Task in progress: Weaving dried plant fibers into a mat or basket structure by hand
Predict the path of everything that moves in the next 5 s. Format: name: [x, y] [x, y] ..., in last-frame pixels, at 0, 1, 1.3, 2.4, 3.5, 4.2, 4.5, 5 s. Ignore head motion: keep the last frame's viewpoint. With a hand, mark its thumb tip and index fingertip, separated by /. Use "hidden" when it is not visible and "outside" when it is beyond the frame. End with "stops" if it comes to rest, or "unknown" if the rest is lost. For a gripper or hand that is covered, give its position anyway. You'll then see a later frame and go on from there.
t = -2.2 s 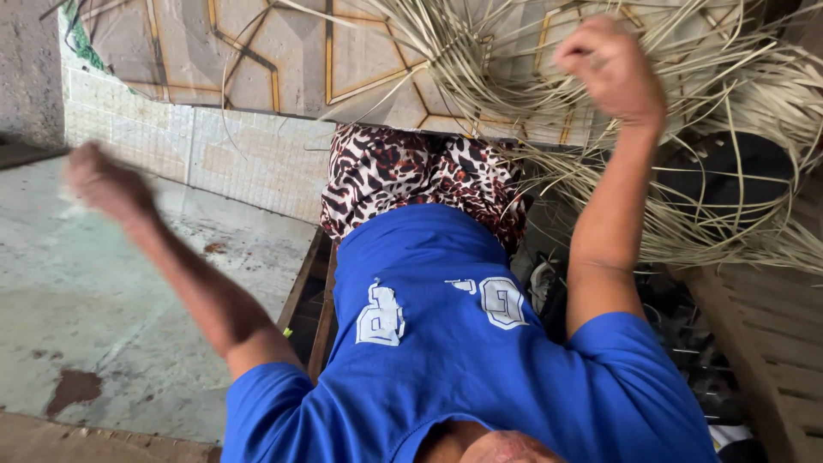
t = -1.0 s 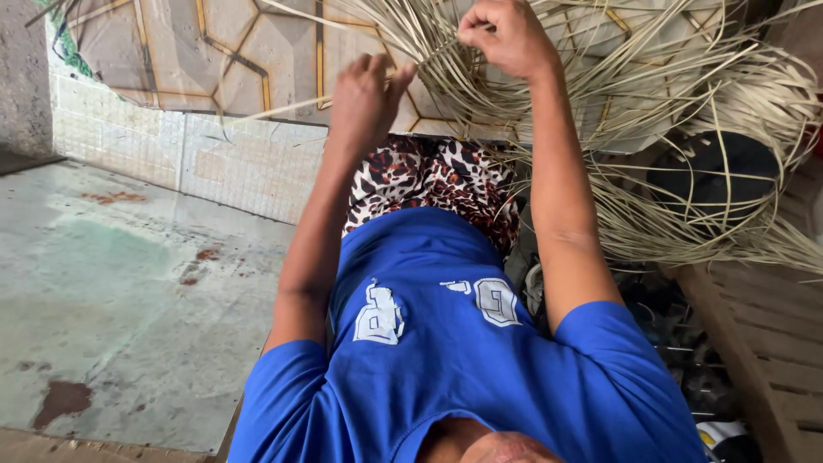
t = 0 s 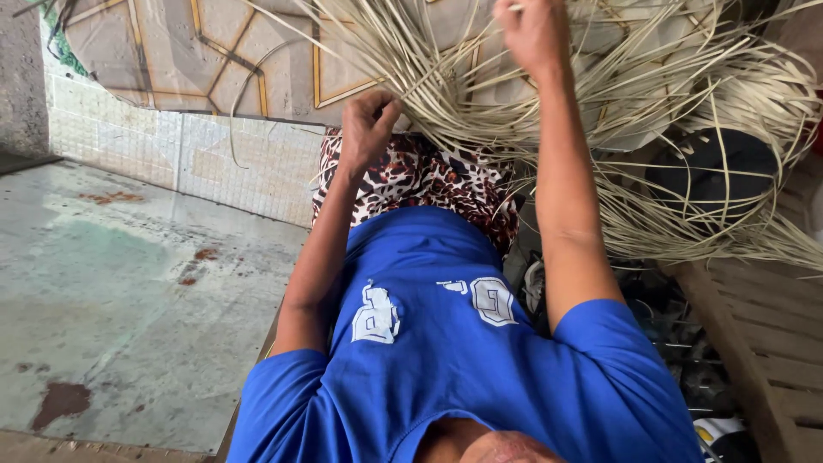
single dried fiber strand: [260, 62] [249, 87] [255, 83] [255, 79] hidden hidden hidden hidden
left hand: [396, 108]/[401, 111] [408, 105]/[414, 108] [411, 106]/[417, 111] [410, 100]/[410, 94] [418, 93]/[423, 90] [418, 94]/[422, 94] [414, 93]/[418, 94] [426, 97]/[427, 93]
right hand: [506, 9]/[502, 20] [448, 86]/[443, 86] unknown

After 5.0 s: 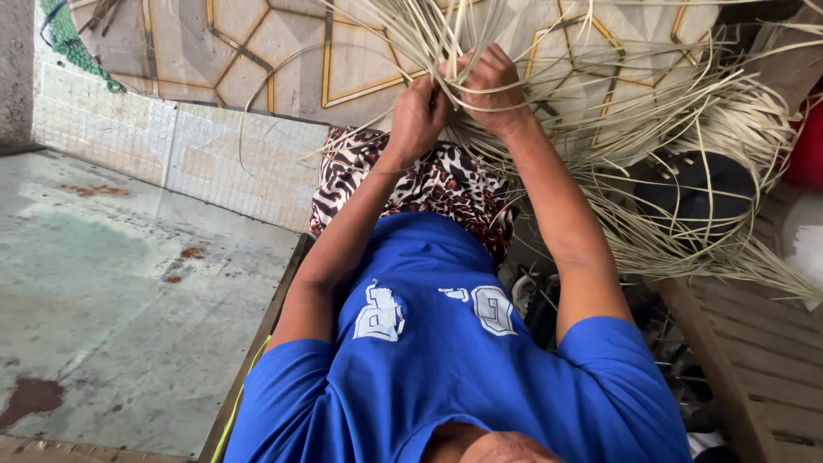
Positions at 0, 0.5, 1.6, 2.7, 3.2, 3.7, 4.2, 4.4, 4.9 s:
partly woven fiber piece: [449, 90] [449, 88] [459, 89] [457, 92] [465, 89] [465, 86] [462, 83] [462, 82] [450, 67]
left hand: [441, 98]/[442, 95] [436, 86]/[443, 91] [441, 93]/[447, 88] [449, 91]/[449, 100] [453, 100]/[454, 100] [462, 107]/[454, 105] [454, 94]/[443, 101] [452, 91]/[439, 99] [441, 78]/[442, 76]
right hand: [446, 66]/[450, 73] [460, 82]/[453, 78] [465, 70]/[455, 64] [476, 83]/[465, 71] [473, 79]/[474, 63] [476, 88]/[479, 86] [483, 94]/[478, 100] [480, 86]/[475, 90] [467, 61]/[464, 60]

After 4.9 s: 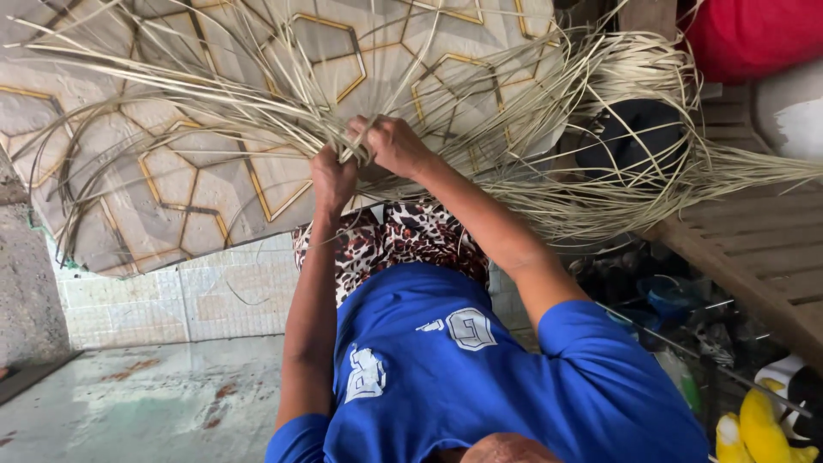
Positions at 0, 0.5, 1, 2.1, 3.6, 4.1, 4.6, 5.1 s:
partly woven fiber piece: [354, 147] [323, 153] [322, 157] [308, 177] [302, 163] [293, 167] [297, 157] [306, 163]
left hand: [352, 158]/[353, 155] [340, 154]/[342, 155] [336, 156]/[340, 139] [236, 118]/[233, 121] [247, 149]/[231, 146] [295, 153]/[307, 165] [289, 139]/[301, 148] [279, 152]/[290, 163]
right hand: [363, 137]/[360, 137] [322, 198]/[335, 159] [536, 70]/[543, 87] [361, 186]/[362, 155] [363, 171]/[338, 148] [361, 175]/[340, 150] [412, 128]/[390, 108] unknown

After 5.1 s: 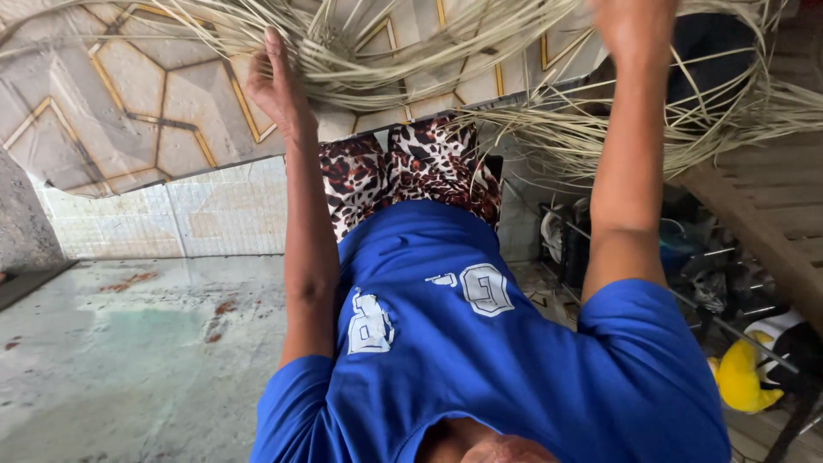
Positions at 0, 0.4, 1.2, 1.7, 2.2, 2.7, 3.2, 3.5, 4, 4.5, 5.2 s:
partly woven fiber piece: [315, 51] [333, 46] stops
single dried fiber strand: hidden [489, 158] [475, 175] [472, 166] [477, 127] [417, 98] [352, 45] [371, 40] [382, 76] [396, 83] [396, 81]
left hand: [271, 37]/[284, 55] [209, 55]/[193, 41] [269, 84]/[275, 80] [311, 91]/[310, 86] [335, 95]/[336, 90] [405, 90]/[409, 84] outside [225, 35]/outside [356, 77]/[363, 81] [402, 118]/[390, 104] [384, 102]/[384, 88]

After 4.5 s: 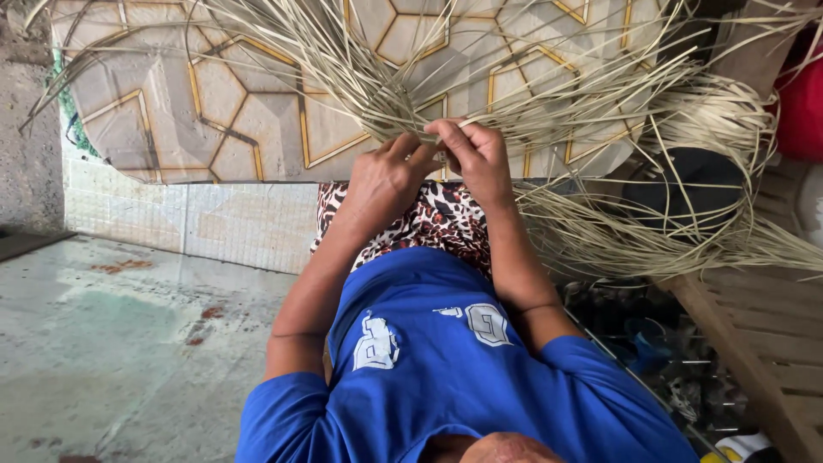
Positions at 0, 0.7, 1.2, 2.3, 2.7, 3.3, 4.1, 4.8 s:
single dried fiber strand: [437, 135] [438, 134] [463, 127] [439, 151] [467, 149] [486, 130] [452, 142] [445, 144]
left hand: [438, 163]/[430, 150] [424, 149]/[426, 138] [413, 196]/[414, 193] [420, 154]/[420, 146] [438, 176]/[444, 176] [393, 237]/[397, 240] [429, 220]/[434, 217] [445, 238]/[437, 208]
right hand: [444, 128]/[431, 132] [451, 129]/[434, 139] [513, 68]/[491, 83] [452, 135]/[449, 146] [449, 158]/[442, 188] [554, 31]/[535, 57] [477, 157]/[462, 167] [437, 192]/[439, 201]

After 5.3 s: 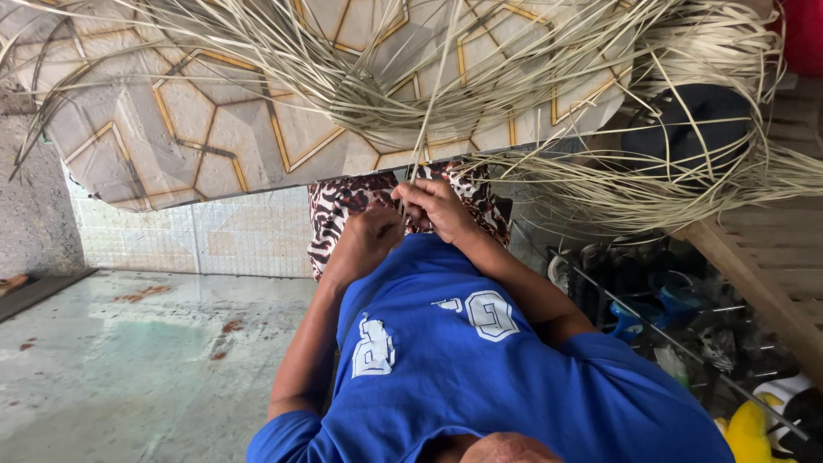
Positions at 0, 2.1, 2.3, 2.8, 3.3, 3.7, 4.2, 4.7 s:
partly woven fiber piece: [358, 90] [358, 90] [358, 90] [348, 91] [356, 79] [347, 89] [357, 99] [358, 115]
single dried fiber strand: [424, 129] [397, 132] [378, 142] [366, 123] [280, 96] [343, 89] [351, 112] [226, 214]
left hand: [400, 235]/[404, 231] [363, 186]/[365, 180] [380, 151]/[383, 144] [352, 136]/[354, 127] [254, 152]/[248, 140] [335, 108]/[338, 104] [348, 124]/[352, 122] [349, 131]/[353, 131]
right hand: [403, 183]/[399, 193] outside [380, 146]/[381, 135] [374, 113]/[380, 116] [358, 57]/[360, 60] [355, 64]/[359, 68] [372, 59]/[382, 70] [391, 87]/[388, 57]

